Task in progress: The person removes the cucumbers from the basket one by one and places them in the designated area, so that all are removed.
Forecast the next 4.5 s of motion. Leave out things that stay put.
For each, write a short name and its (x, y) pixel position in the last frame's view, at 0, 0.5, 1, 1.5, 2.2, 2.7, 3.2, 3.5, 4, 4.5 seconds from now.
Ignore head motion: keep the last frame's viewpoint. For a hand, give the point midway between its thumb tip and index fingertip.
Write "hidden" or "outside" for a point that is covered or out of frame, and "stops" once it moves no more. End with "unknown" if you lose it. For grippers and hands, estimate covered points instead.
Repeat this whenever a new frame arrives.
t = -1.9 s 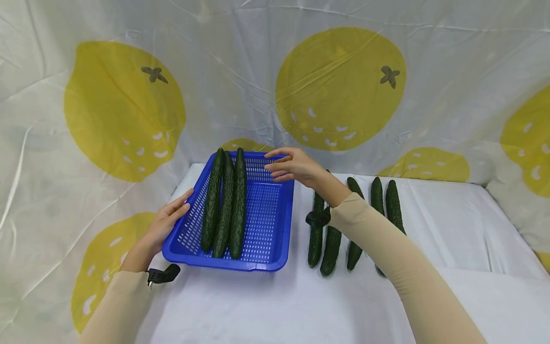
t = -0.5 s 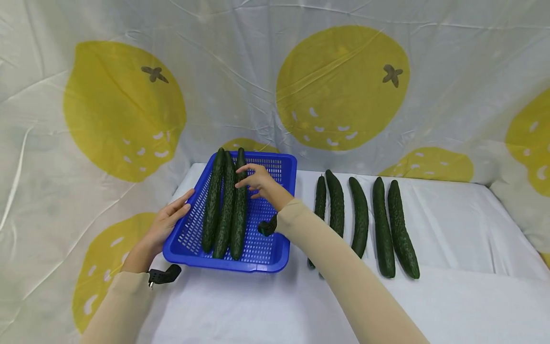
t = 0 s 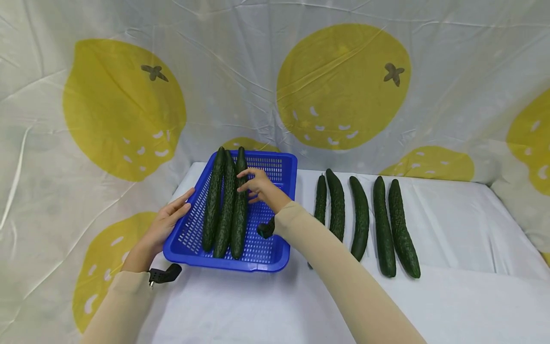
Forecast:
long dark green cucumber: (240, 204) (240, 203) (240, 205) (240, 204) (242, 198) (243, 190) (250, 185) (258, 183) (277, 187) (299, 195)
right hand: (231, 184) (231, 189) (230, 192) (230, 192) (234, 181) (234, 170) (242, 165) (250, 163) (269, 165) (292, 172)

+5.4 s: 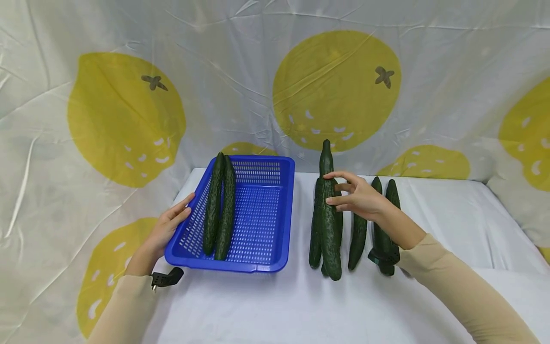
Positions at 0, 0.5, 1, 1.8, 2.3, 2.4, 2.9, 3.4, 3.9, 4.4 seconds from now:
long dark green cucumber: (328, 210) (351, 215) (378, 216) (408, 225) (420, 226) (421, 226) (427, 227) (427, 226) stops
right hand: (321, 189) (343, 193) (369, 194) (400, 202) (410, 204) (411, 204) (417, 206) (418, 205) (415, 206) (413, 207)

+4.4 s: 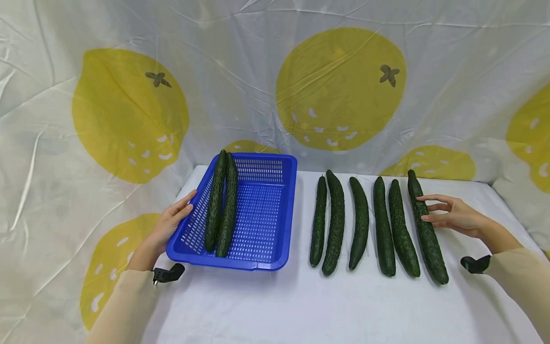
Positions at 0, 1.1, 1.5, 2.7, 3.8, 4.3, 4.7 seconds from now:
right hand: (416, 208) (413, 208) (417, 196) (345, 166) (269, 156) (245, 162) (230, 174)

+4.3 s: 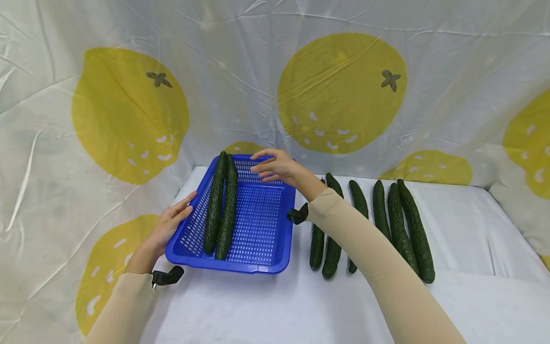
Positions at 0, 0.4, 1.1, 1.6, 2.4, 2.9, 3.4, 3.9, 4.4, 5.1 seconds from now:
thick dark green cucumber: (229, 207) (229, 207) (229, 207) (230, 207) (230, 207) (230, 206) (232, 204) (234, 198) (244, 190) (269, 184)
right hand: (246, 164) (230, 176) (221, 187) (217, 194) (219, 194) (219, 192) (219, 187) (223, 177) (233, 167) (261, 160)

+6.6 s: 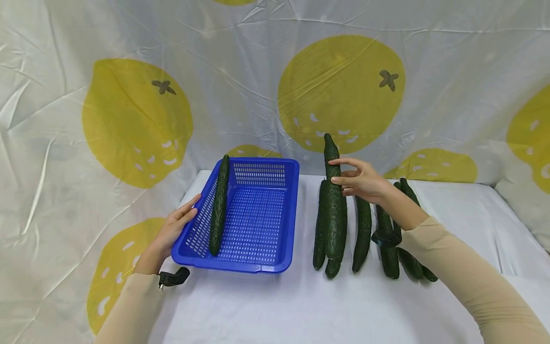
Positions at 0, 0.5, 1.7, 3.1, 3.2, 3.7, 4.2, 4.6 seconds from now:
thick dark green cucumber: (336, 197) (355, 198) (413, 210) (447, 227) (446, 227) (444, 228) (441, 229) (439, 230)
right hand: (326, 170) (347, 173) (406, 183) (435, 204) (435, 205) (432, 207) stops

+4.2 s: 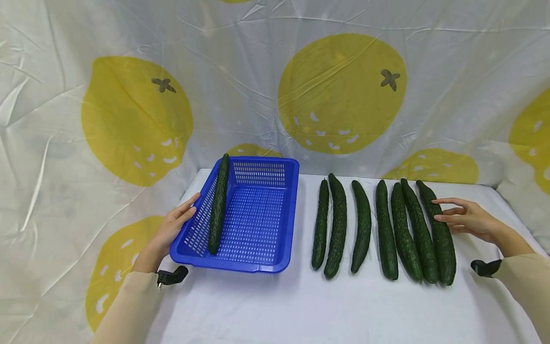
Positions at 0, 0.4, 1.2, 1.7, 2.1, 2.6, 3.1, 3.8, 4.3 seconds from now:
right hand: (431, 209) (432, 209) (405, 182) (363, 168) (323, 160) (276, 160) (243, 166) (220, 178) (217, 183)

